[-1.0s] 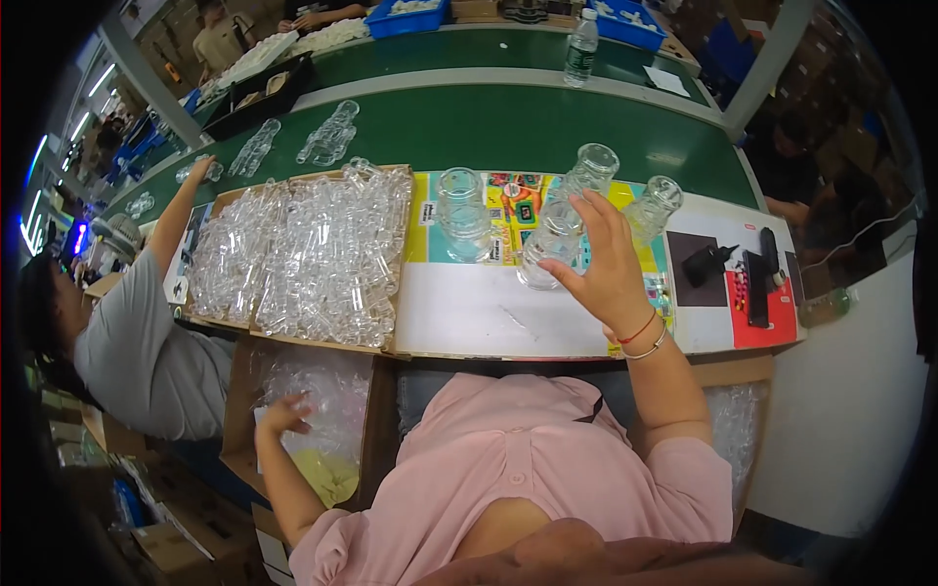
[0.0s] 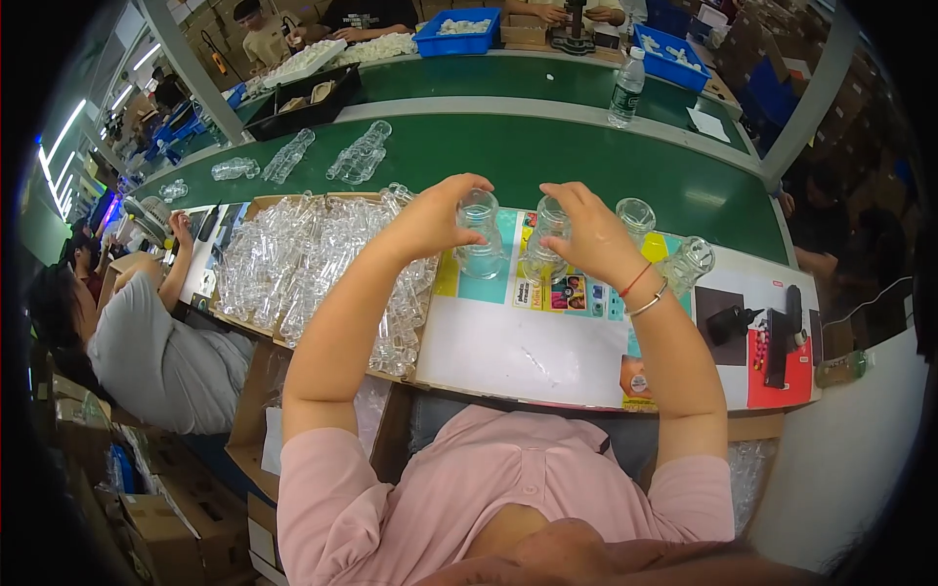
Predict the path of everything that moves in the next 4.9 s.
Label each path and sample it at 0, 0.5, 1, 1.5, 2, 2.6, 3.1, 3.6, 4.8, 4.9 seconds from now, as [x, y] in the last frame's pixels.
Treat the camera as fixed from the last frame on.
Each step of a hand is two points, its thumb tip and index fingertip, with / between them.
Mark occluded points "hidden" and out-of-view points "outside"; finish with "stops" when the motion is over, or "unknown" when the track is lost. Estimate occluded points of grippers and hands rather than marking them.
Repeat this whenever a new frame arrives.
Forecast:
small clear glass tube: hidden hidden hidden [260, 302] [258, 260] [526, 344] [513, 354] [544, 358] [542, 367] [542, 366]
black glue bottle with nozzle: [727, 324] [727, 324] [727, 324] [747, 339] [702, 358] [596, 367] [632, 363] [669, 327] [533, 415] [538, 415]
left hand: [484, 240]/[489, 189] [489, 243]/[479, 181] [309, 316]/[298, 299] [266, 298]/[256, 293] [268, 261]/[261, 254] [524, 361]/[532, 328] [503, 370]/[500, 346] [522, 383]/[512, 357] [524, 396]/[513, 364] [524, 395]/[513, 364]
right hand: [549, 241]/[549, 188] [598, 299]/[611, 255] [726, 329]/[758, 326] [733, 327]/[742, 322] [696, 344]/[702, 330] [601, 378]/[620, 345] [662, 386]/[672, 347] [750, 314]/[728, 300] [628, 409]/[634, 352] [627, 412]/[634, 355]

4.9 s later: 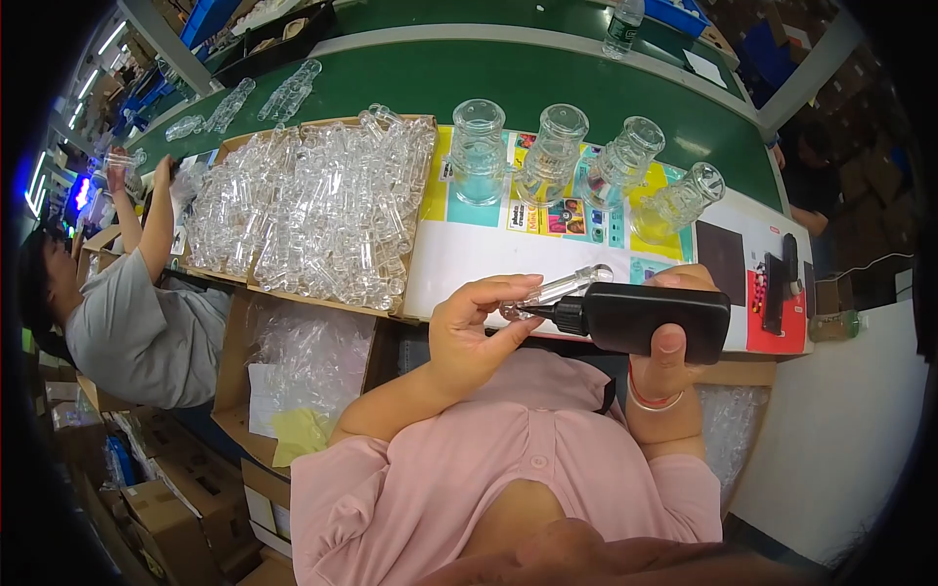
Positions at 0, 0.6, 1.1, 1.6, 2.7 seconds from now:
small clear glass tube: [555, 290] [552, 289] [535, 291] [527, 306] [521, 255]
black glue bottle with nozzle: [645, 321] [645, 323] [637, 360] [632, 374] [651, 254]
left hand: [535, 325]/[523, 287] [530, 325]/[524, 295] [525, 314]/[524, 285] [537, 330]/[515, 288] [523, 271]/[515, 242]
right hand: [670, 337]/[664, 275] [667, 336]/[665, 276] [612, 377]/[656, 330] [601, 400]/[650, 354] [685, 243]/[668, 232]

